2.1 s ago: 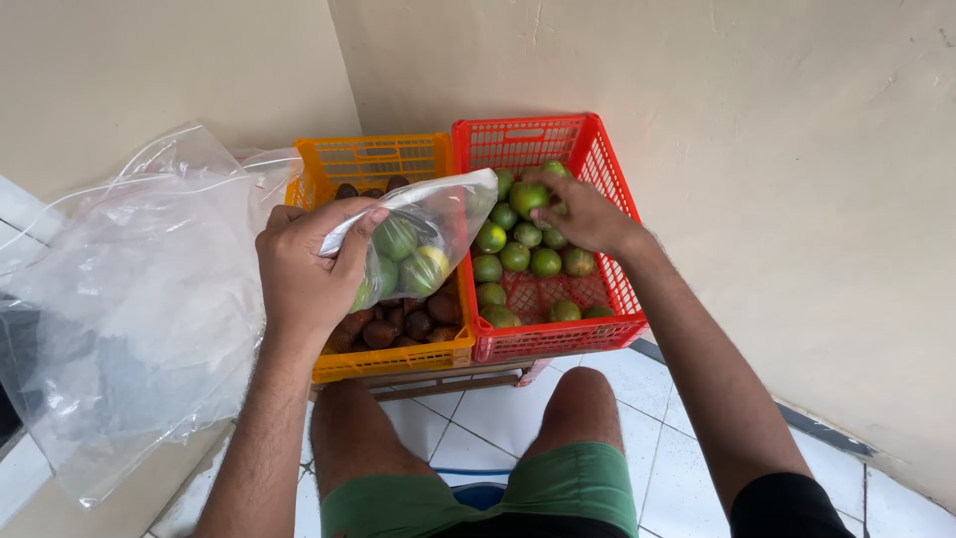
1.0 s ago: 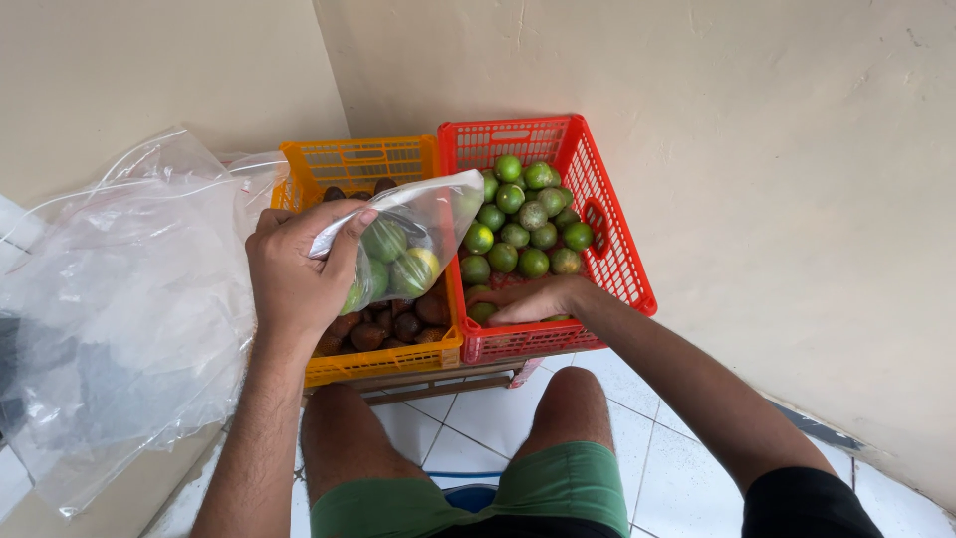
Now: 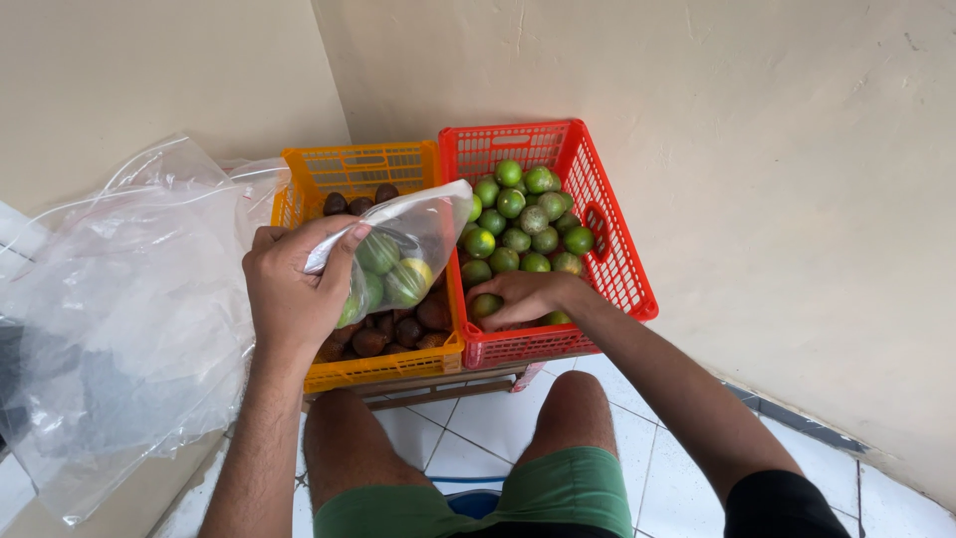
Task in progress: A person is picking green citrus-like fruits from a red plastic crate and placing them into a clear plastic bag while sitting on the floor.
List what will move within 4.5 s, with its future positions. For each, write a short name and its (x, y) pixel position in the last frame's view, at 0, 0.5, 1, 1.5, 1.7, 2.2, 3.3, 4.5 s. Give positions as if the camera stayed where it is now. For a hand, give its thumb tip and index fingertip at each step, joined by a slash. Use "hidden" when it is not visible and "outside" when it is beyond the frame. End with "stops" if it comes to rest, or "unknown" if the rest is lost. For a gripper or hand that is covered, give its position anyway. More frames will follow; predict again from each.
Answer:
clear plastic bag filled with green citrus: (391, 257) (392, 257) (409, 258) (401, 263) (399, 267) (451, 257) (542, 300) (529, 303)
pale green citrus fruit: (485, 306) (548, 147) (561, 149) stops
bright green citrus fruit: (556, 317) (556, 317) (554, 318) (551, 280) (527, 165) (481, 167) stops
left hand: (363, 227)/(364, 226) (355, 229)/(360, 228) (375, 233)/(374, 232) (360, 242)/(364, 241) (364, 241)/(366, 238) (421, 236)/(430, 229) (492, 304)/(488, 296) (499, 306)/(507, 314)
right hand: (480, 321)/(466, 300) (540, 190)/(540, 164) (553, 321)/(572, 315) (566, 310)/(529, 266) (519, 182)/(530, 155) (525, 250)/(501, 183) (606, 299)/(584, 307) (555, 282)/(542, 283)

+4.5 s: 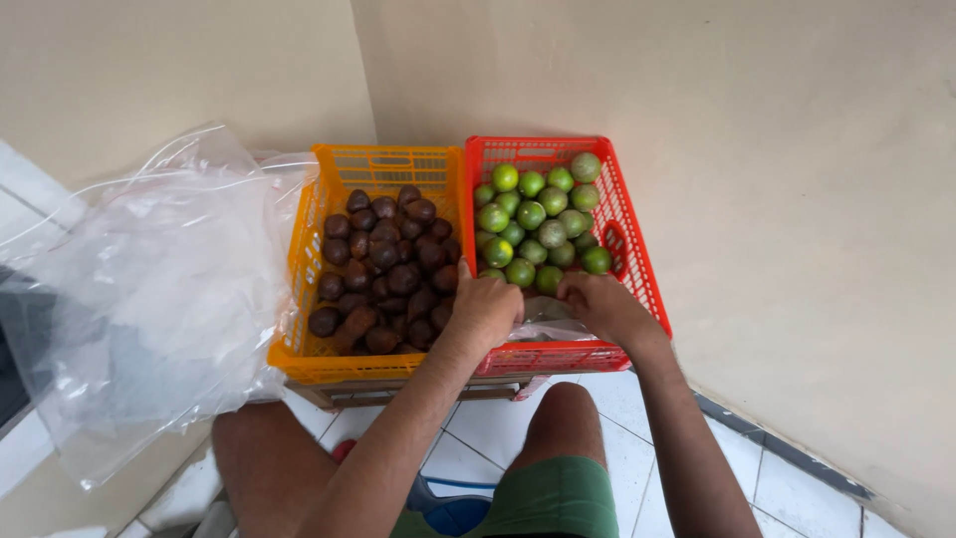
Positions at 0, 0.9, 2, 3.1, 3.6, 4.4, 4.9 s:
empty clear zip bag: hidden (178, 276) (421, 250) (444, 245) (437, 238) (477, 229) (459, 249)
left hand: (513, 317)/(521, 326) (177, 282)/(186, 278) (485, 291)/(486, 262) (390, 264)/(418, 246) (461, 308)/(428, 223) (429, 266)/(442, 262) (413, 269)/(415, 286)
right hand: (572, 300)/(558, 300) (561, 293)/(559, 285) (568, 295)/(563, 286) (510, 300)/(510, 287) (532, 268)/(523, 265) (591, 270)/(587, 265) (582, 271)/(578, 260)

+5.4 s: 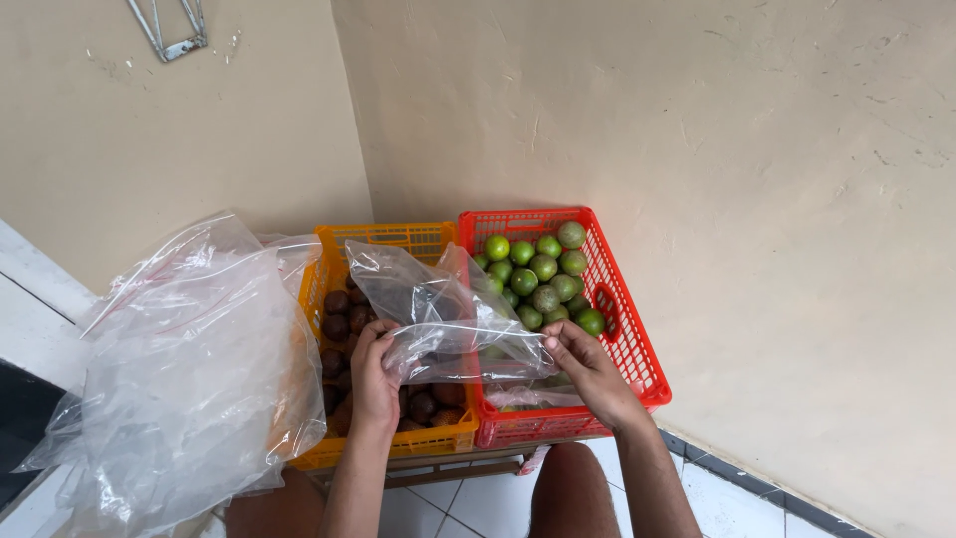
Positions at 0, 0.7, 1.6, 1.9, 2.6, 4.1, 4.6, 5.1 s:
empty clear zip bag: (448, 317) (448, 312) (475, 311) (481, 296) (502, 307) (487, 304) (485, 306) (479, 304)
left hand: (392, 334)/(397, 330) (378, 327)/(381, 346) (476, 365)/(430, 357) (420, 339)/(429, 352) (427, 356)/(418, 328) (438, 350)/(416, 327) (420, 353)/(403, 324) (414, 333)/(421, 328)
right hand: (546, 337)/(534, 342) (556, 328)/(542, 341) (548, 351)/(557, 337) (565, 344)/(551, 325) (581, 326)/(556, 313) (540, 346)/(543, 314) (535, 354)/(543, 314) (526, 358)/(563, 318)

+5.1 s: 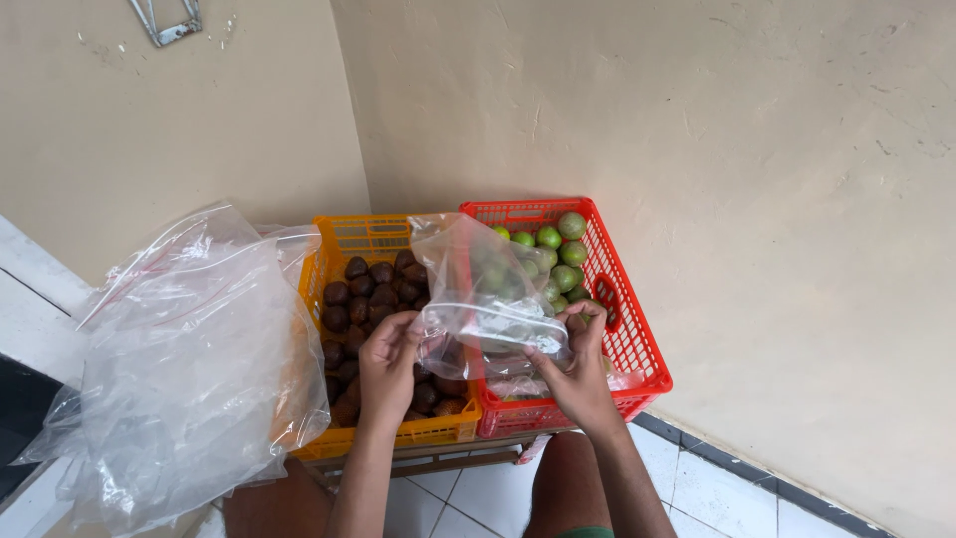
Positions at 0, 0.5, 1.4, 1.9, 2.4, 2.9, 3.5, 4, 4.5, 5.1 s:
empty clear zip bag: (482, 296) (456, 327) (446, 319) (466, 346) (497, 335) (459, 325) (482, 332) (491, 330) (483, 350) (481, 331)
left hand: (417, 325)/(424, 320) (401, 375)/(410, 383) (356, 399)/(368, 410) (333, 407)/(337, 425) (433, 393)/(409, 410) (374, 383)/(365, 375) (420, 384)/(414, 365) (415, 376)/(421, 364) (390, 377)/(419, 368) (438, 408)/(419, 365)
right hand: (530, 350)/(567, 310) (555, 342)/(558, 334) (574, 353)/(555, 341) (570, 388)/(519, 407) (565, 351)/(592, 341) (533, 381)/(533, 352) (560, 329)/(544, 326) (574, 344)/(569, 336) (583, 333)/(581, 328) (535, 353)/(546, 328)

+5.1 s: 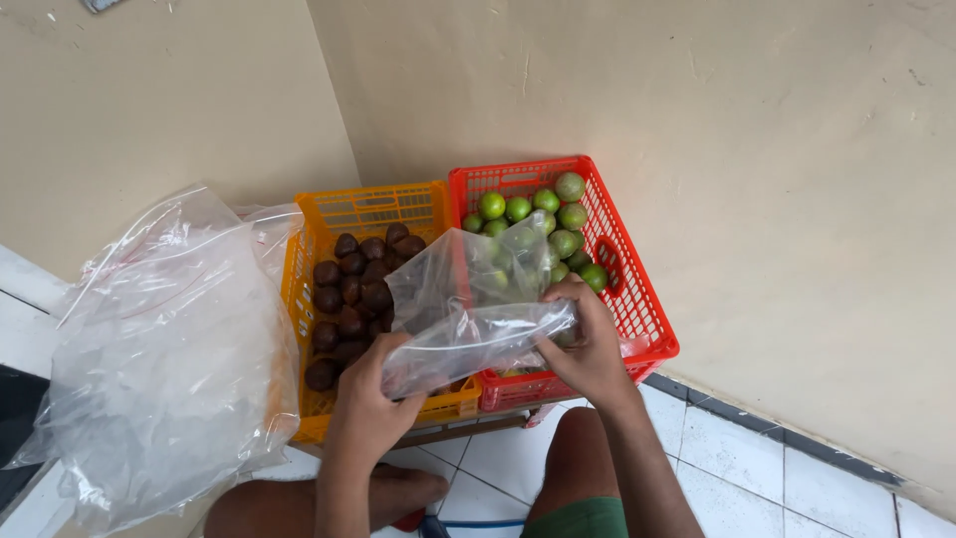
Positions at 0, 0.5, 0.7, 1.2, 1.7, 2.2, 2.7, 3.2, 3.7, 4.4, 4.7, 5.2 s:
empty clear zip bag: (475, 306) (439, 313) (464, 295) (459, 295) (483, 288) (439, 347) (433, 334) (469, 297) (451, 297) (441, 302) (439, 315) (442, 315)
left hand: (436, 387)/(413, 344) (407, 423)/(353, 418) (410, 375)/(386, 350) (370, 355)/(336, 374) (415, 356)/(392, 318) (308, 376)/(349, 361) (323, 304)/(349, 324) (418, 327)/(400, 325) (411, 330)/(327, 287) (346, 321)/(325, 339) (359, 327)/(327, 354) (343, 332)/(330, 344)
right hand: (532, 326)/(542, 300) (513, 323)/(532, 296) (552, 304)/(554, 294) (524, 304)/(546, 275) (535, 311)/(578, 255) (534, 316)/(544, 289) (526, 335)/(527, 367) (560, 273)/(554, 306) (501, 336)/(536, 312) (536, 301)/(547, 310) (519, 300)/(536, 291) (532, 290)/(503, 287)

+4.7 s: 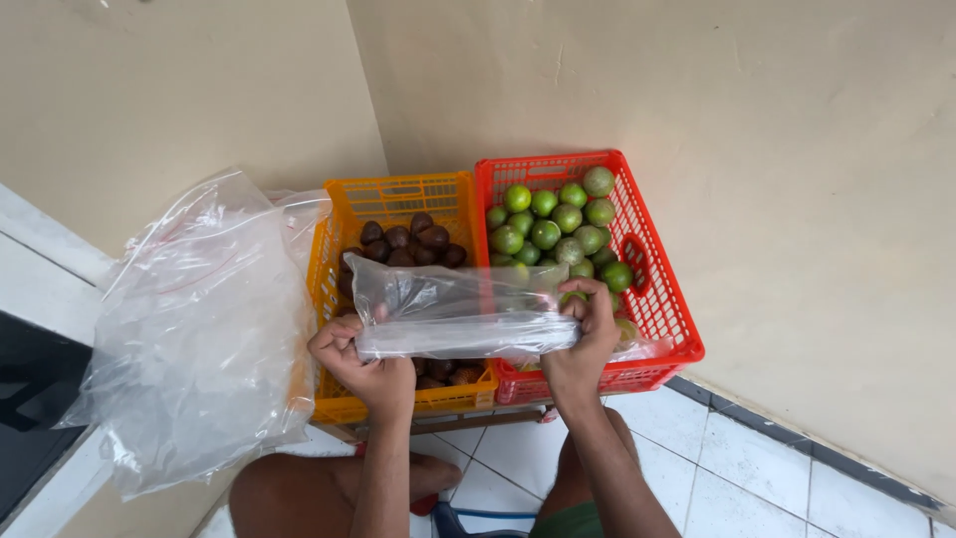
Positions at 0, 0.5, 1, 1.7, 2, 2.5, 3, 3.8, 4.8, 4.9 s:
empty clear zip bag: (460, 309) (463, 309) (450, 294) (489, 255) (517, 241) (413, 271) (417, 262) (422, 290) (415, 288) (413, 287)
left hand: (381, 317)/(349, 343) (365, 322)/(352, 333) (354, 313)/(327, 327) (403, 285)/(381, 255) (467, 255)/(453, 194) (372, 278)/(356, 242) (377, 294)/(355, 267) (366, 293)/(382, 280) (367, 303)/(381, 262) (369, 306)/(382, 261)
right hand: (541, 297)/(559, 289) (554, 288)/(525, 284) (558, 296)/(576, 246) (586, 240)/(603, 218) (604, 247)/(597, 182) (444, 229)/(431, 186) (400, 283)/(391, 279) (497, 217)/(489, 206) (528, 241)/(534, 209) (517, 225)/(519, 192)

